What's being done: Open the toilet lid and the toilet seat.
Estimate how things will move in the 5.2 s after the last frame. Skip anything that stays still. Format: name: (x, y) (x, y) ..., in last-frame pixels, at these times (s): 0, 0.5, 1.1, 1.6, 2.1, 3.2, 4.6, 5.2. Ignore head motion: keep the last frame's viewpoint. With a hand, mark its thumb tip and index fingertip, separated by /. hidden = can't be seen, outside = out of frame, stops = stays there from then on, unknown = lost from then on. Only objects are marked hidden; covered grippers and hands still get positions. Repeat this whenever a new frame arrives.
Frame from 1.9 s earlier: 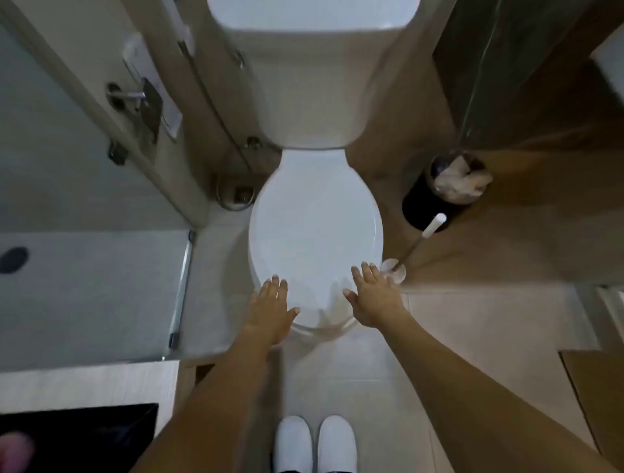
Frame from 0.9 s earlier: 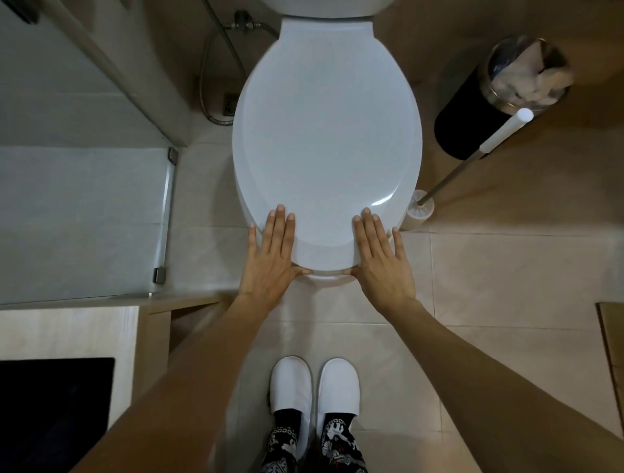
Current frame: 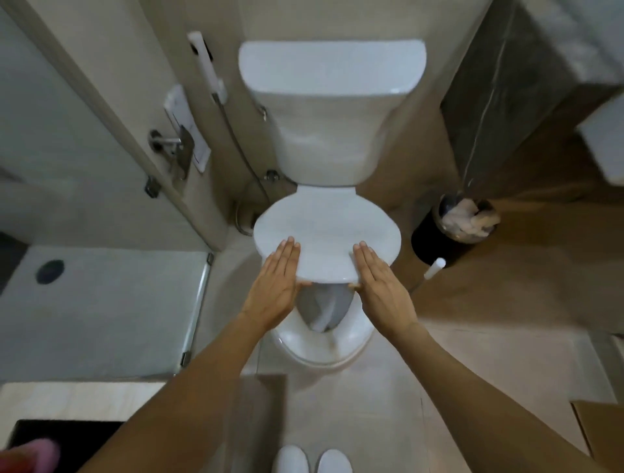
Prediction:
white toilet lid: (327, 234) (329, 162) (332, 127) (334, 129) (326, 146) stops
white toilet seat: (324, 327) (324, 327) (324, 327) (324, 327) (324, 327) (324, 327) (320, 290) (320, 246)
left hand: (306, 279)/(295, 248) (312, 133)/(298, 112) (315, 47)/(308, 36) (317, 46)/(303, 36) (316, 79)/(296, 52) (307, 353)/(298, 321) (306, 355)/(303, 324) (305, 281)/(297, 253)
right hand: (357, 280)/(360, 250) (360, 132)/(369, 107) (361, 49)/(371, 34) (361, 49)/(372, 34) (376, 98)/(388, 76) (340, 344)/(345, 320) (340, 356)/(342, 329) (340, 281)/(354, 255)

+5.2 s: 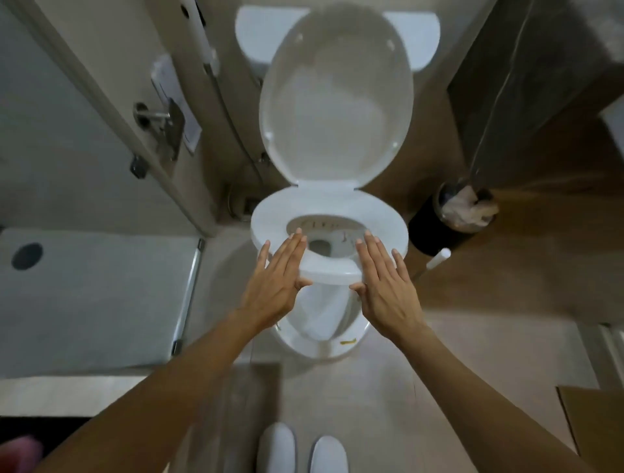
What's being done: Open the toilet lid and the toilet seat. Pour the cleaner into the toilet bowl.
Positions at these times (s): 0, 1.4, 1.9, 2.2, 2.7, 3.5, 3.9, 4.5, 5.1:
white toilet seat: (330, 235) (335, 144) (334, 145) (335, 143) (314, 147) stops
left hand: (311, 272)/(301, 242) (324, 18)/outside (330, 9)/outside outside (192, 27)/outside outside outside outside outside
right hand: (349, 273)/(362, 244) (375, 26)/outside (379, 21)/outside outside outside outside outside outside outside

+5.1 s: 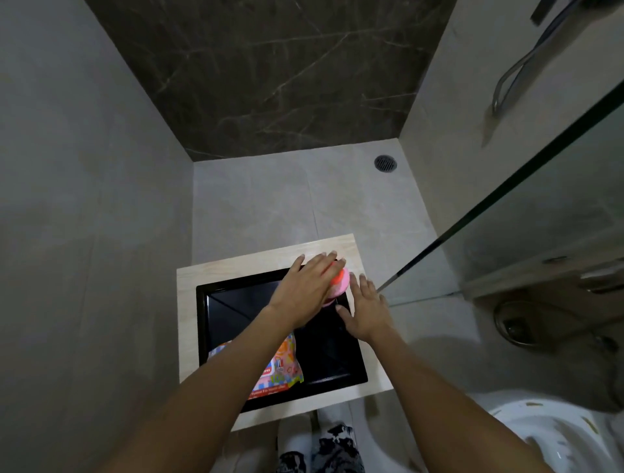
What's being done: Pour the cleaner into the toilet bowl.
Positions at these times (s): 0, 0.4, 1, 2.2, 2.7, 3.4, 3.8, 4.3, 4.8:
pink cleaner bottle: (336, 287) (299, 270) (280, 277) outside outside outside outside stops
orange bottle cap: (338, 276) (288, 259) (255, 262) (557, 456) outside outside outside outside (551, 462)
left hand: (334, 282)/(342, 253) (288, 263)/(287, 247) (266, 261)/(252, 257) (555, 457)/(543, 420) outside outside outside outside (540, 464)/(553, 455)
right hand: (339, 303)/(355, 271) (286, 290)/(314, 255) (274, 298)/(290, 277) outside/(573, 462) outside outside outside outside outside

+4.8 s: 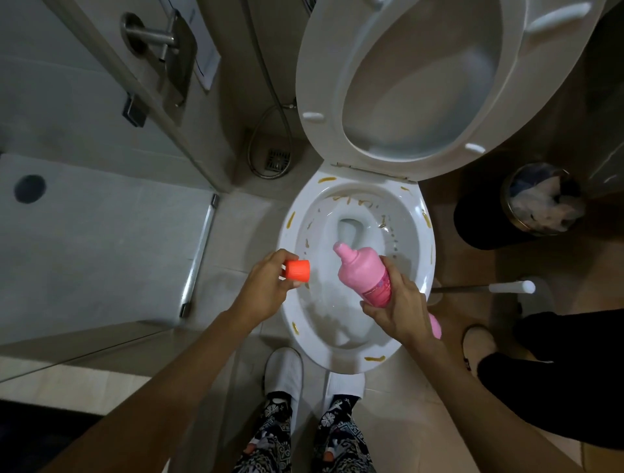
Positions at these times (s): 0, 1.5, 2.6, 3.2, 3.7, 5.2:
pink cleaner bottle: (380, 287) (359, 257) (429, 351) (444, 291) (430, 237) (353, 276)
orange bottle cap: (297, 270) (285, 269) (318, 275) (320, 278) (317, 256) (331, 259)
left hand: (297, 282)/(297, 261) (280, 282)/(281, 264) (310, 287)/(315, 269) (313, 289)/(318, 270) (313, 267)/(315, 248) (314, 267)/(344, 244)
right hand: (362, 303)/(383, 256) (346, 271)/(357, 235) (410, 368)/(417, 320) (421, 302)/(441, 272) (411, 250)/(433, 217) (337, 299)/(364, 240)

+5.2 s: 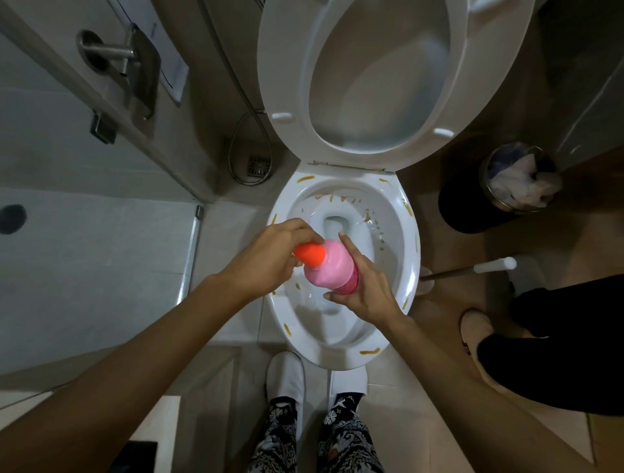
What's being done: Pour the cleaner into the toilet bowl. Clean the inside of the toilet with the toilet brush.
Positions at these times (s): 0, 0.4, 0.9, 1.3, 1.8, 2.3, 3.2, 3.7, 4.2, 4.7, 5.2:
pink cleaner bottle: (336, 270) (328, 278) (309, 292) (270, 307) (125, 419) outside outside outside outside stops
orange bottle cap: (310, 255) (301, 260) (274, 282) (205, 328) outside outside outside outside outside outside hidden
left hand: (294, 264)/(322, 238) (306, 271)/(310, 242) (284, 291)/(278, 260) (223, 327)/(201, 304) outside outside outside outside outside outside (247, 218)/(216, 170)
right hand: (323, 295)/(344, 233) (317, 307)/(335, 243) (301, 327)/(308, 262) (258, 354)/(250, 287) outside/(30, 450) outside outside outside outside (178, 330)/(185, 238) (381, 224)/(399, 172)

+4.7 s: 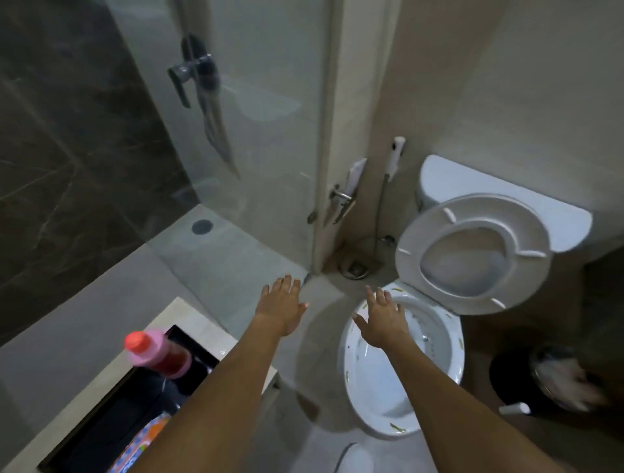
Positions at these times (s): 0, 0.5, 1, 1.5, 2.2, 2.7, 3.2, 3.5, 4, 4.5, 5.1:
white toilet brush with metal handle: (502, 410) (502, 410) (502, 410) (502, 410) (502, 410) (501, 409) (522, 419) (544, 410) (529, 374) (433, 343) (417, 337)
left hand: (306, 298)/(297, 273) (393, 286)/(385, 264) (450, 299)/(449, 280) (540, 301)/(562, 285) (542, 291)/(564, 278) (544, 292)/(564, 278) (556, 271)/(571, 252) (551, 253)/(563, 232) (526, 234)/(546, 209) (518, 229)/(535, 204) (513, 223)/(525, 195)
right hand: (355, 311)/(370, 282) (446, 321)/(462, 304) (487, 359)/(510, 349) (512, 384)/(532, 373) (499, 398)/(513, 383) (500, 417)/(496, 420) (531, 431)/(533, 431) (556, 449)/(559, 456) (557, 425)/(554, 429) (445, 379)/(440, 381) (429, 367)/(431, 358)

